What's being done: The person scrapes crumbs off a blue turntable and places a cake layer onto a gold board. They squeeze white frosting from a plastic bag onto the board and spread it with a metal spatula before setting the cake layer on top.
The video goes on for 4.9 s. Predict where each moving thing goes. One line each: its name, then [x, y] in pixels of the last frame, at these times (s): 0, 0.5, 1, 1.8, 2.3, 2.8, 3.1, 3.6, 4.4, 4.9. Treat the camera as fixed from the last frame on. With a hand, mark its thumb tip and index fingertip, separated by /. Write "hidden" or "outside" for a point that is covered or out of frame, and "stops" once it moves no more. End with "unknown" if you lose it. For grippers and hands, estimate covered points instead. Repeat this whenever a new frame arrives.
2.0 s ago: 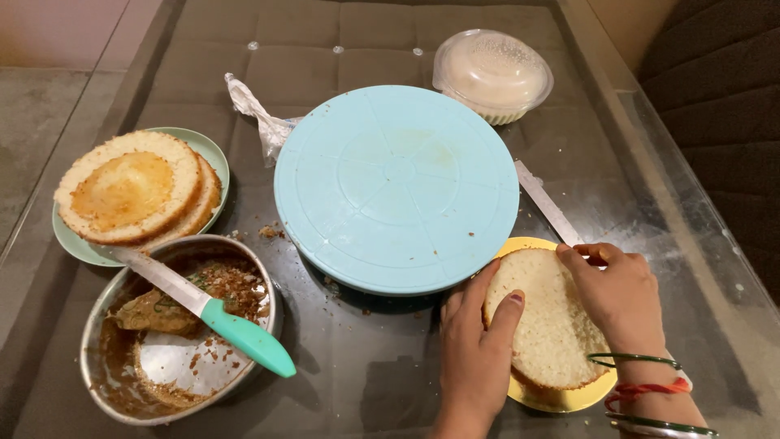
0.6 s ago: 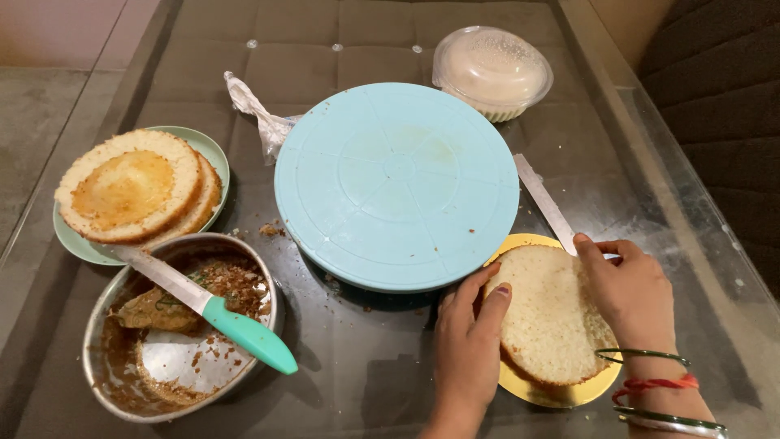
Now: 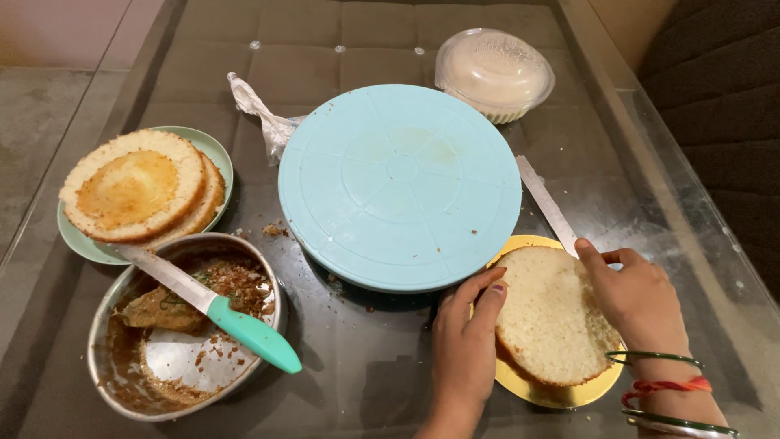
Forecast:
pale round cake layer: [556, 315] [557, 313] [557, 314] [558, 314] [557, 314] [558, 316] [556, 314] [565, 309] [582, 296] [597, 295]
gold cake board: [557, 324] [557, 323] [557, 324] [557, 324] [555, 324] [556, 324] [554, 323] [565, 317] [580, 302] [587, 301]
long metal spatula blade: [584, 265] [582, 264] [581, 265] [591, 265] [621, 276] [639, 274] stops
left hand: [496, 285]/[502, 276] [497, 286]/[502, 274] [496, 287]/[501, 275] [497, 288]/[500, 275] [497, 288]/[501, 276] [504, 291]/[501, 278] [504, 292]/[500, 277] [497, 285]/[491, 264] [526, 300]/[503, 258] [504, 289]/[500, 259]
right hand: [582, 247]/[609, 265] [581, 247]/[614, 266] [612, 282]/[608, 263] [611, 242]/[585, 254] [605, 244]/[611, 283] [605, 235]/[614, 278] [599, 235]/[607, 273] [630, 244]/[619, 253] [653, 248]/[642, 251] [674, 254]/[655, 258]

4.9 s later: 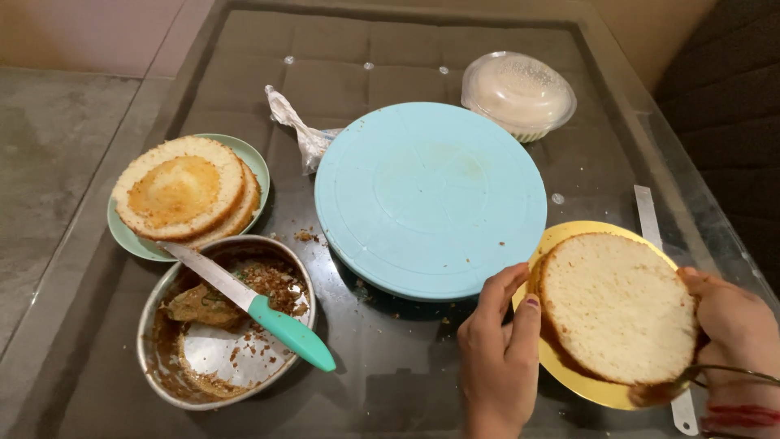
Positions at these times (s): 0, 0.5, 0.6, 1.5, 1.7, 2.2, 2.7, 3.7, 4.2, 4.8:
pale round cake layer: [618, 309] [631, 299] [622, 288] [426, 212] [418, 215] [465, 236] [486, 235] [489, 178] stops
gold cake board: [608, 315] [619, 305] [606, 295] [413, 229] [406, 230] [453, 251] [479, 249] [481, 203] stops
left hand: [528, 297]/[524, 269] [504, 281]/[512, 264] [489, 271]/[500, 253] [377, 228]/[358, 178] [381, 227]/[362, 178] [470, 275]/[404, 185] [478, 332]/[427, 189] [444, 87]/outside outside [401, 82]/[398, 61]
right hand: [695, 272]/[675, 276] [710, 266]/[676, 270] [707, 257]/[672, 251] [567, 221]/[578, 193] [552, 235]/[549, 219] [593, 234]/[595, 213] [571, 243]/[570, 225] [541, 75]/[554, 35] outside outside

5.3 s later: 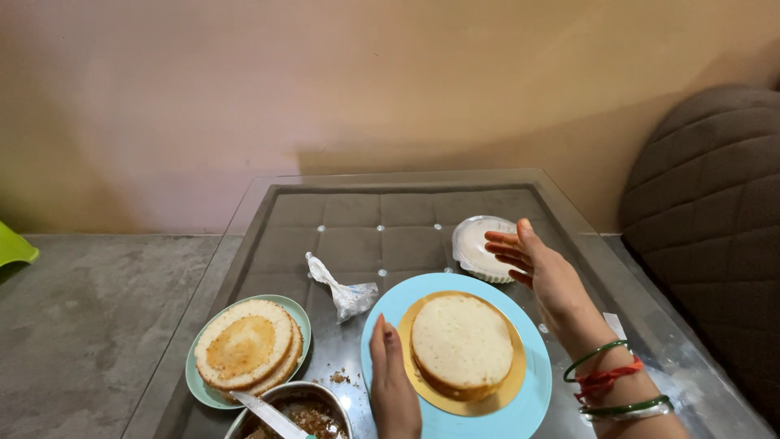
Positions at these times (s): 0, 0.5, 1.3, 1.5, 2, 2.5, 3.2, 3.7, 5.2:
pale round cake layer: [462, 341] [462, 341] [462, 341] [462, 341] [450, 356] [453, 366] [453, 361] [455, 363] [459, 357]
gold cake board: [461, 354] [461, 354] [461, 354] [461, 354] [454, 366] [455, 376] [452, 373] [453, 374] [459, 368]
light blue cake turntable: [456, 363] [460, 364] [458, 372] [458, 372] [458, 372] [458, 372] [458, 378] [456, 379] [452, 382]
left hand: [386, 334]/[382, 318] [376, 282]/[380, 270] [377, 299]/[387, 287] [376, 306]/[381, 289] [374, 324]/[377, 301] [400, 361]/[387, 330] [354, 349]/[366, 322] [354, 353]/[368, 337] [390, 345]/[399, 315]
right hand: [527, 221]/[487, 237] [536, 221]/[495, 238] [531, 279]/[497, 283] [526, 302]/[504, 298] [513, 306]/[503, 307] [513, 341]/[497, 325] [537, 324]/[520, 317] [529, 322]/[517, 315] [521, 326]/[503, 316]

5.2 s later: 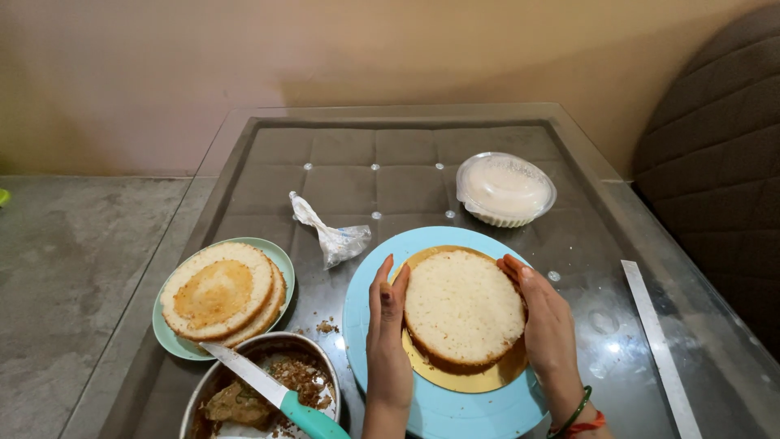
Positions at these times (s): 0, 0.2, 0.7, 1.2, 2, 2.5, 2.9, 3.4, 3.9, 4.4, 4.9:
pale round cake layer: [464, 307] [465, 307] [465, 308] [465, 311] [473, 321] [470, 300] [457, 291] [449, 292] stops
gold cake board: [463, 320] [464, 320] [463, 320] [462, 323] [468, 331] [465, 312] [455, 305] [451, 305] stops
left hand: [379, 290]/[390, 257] [374, 292]/[388, 259] [376, 291]/[388, 262] [366, 288]/[379, 269] [372, 283]/[377, 280] [364, 284]/[372, 285] [359, 282]/[371, 278] [381, 282]/[383, 259] [375, 283]/[374, 264] [385, 283]/[382, 263] [348, 282]/[353, 282]
right hand: [529, 271]/[507, 260] [531, 269]/[507, 262] [533, 269]/[506, 263] [523, 269]/[509, 260] [529, 277]/[549, 284] [533, 284]/[557, 277] [527, 278]/[545, 263] [512, 273]/[519, 257] [517, 271]/[519, 254] [501, 272]/[494, 256] [517, 275]/[526, 263]

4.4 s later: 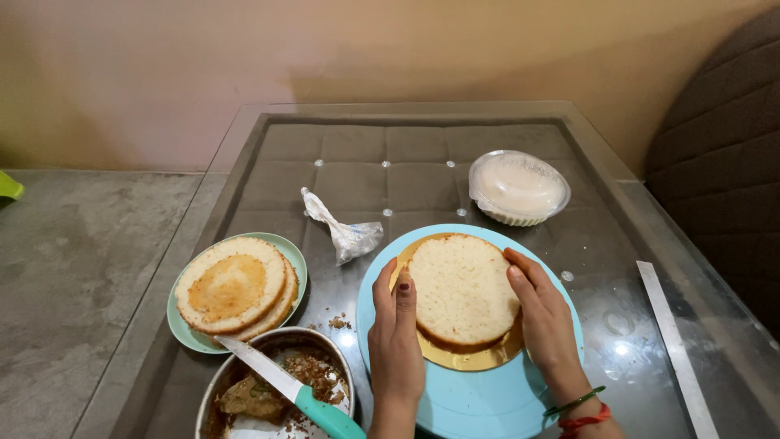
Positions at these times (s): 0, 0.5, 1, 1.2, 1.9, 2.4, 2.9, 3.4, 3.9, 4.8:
pale round cake layer: [462, 290] [462, 290] [465, 289] [467, 285] [470, 289] [468, 288] [455, 293] [453, 306] [459, 321] [467, 303]
gold cake board: [462, 302] [461, 304] [463, 301] [465, 298] [469, 301] [468, 300] [455, 305] [454, 318] [461, 335] [467, 315]
left hand: [399, 279]/[395, 259] [362, 277]/[365, 278] [370, 281]/[375, 271] [388, 279]/[385, 268] [398, 281]/[397, 262] [399, 274]/[379, 266] [386, 278]/[382, 268] [381, 277]/[344, 291] [384, 278]/[392, 275] [412, 283]/[407, 256]
right hand: [515, 270]/[507, 253] [531, 273]/[539, 261] [528, 279]/[531, 268] [526, 274]/[527, 263] [523, 276]/[521, 268] [534, 271]/[538, 256] [536, 276]/[544, 259] [532, 277]/[541, 258] [531, 295]/[541, 288] [511, 277]/[502, 260]

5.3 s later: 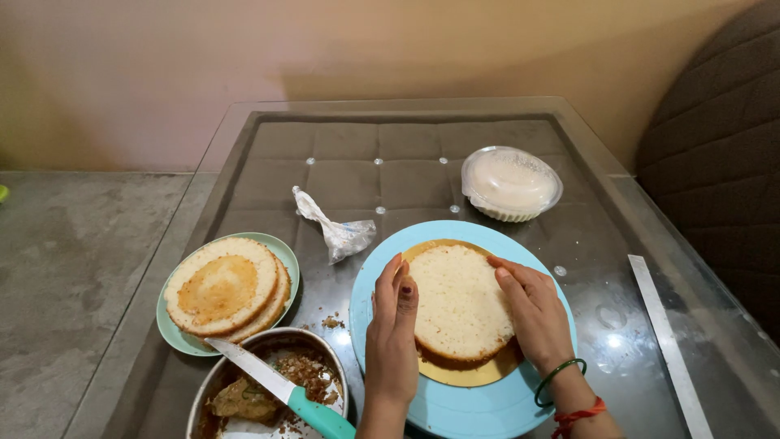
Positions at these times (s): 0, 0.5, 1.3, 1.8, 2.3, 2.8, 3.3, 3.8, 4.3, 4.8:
left hand: [401, 282]/[398, 258] [369, 269]/[372, 265] [369, 274]/[356, 291] [392, 276]/[388, 267] [422, 286]/[411, 261] [416, 285]/[403, 259] [382, 280]/[371, 264] [381, 278]/[377, 255] [403, 281]/[399, 273] [408, 289]/[400, 278]
right hand: [503, 272]/[493, 260] [527, 264]/[529, 243] [519, 275]/[529, 254] [517, 272]/[522, 255] [503, 272]/[502, 255] [499, 273]/[496, 263] [527, 298]/[529, 285] [535, 289]/[529, 276] [490, 278]/[490, 265] [472, 279]/[475, 257]

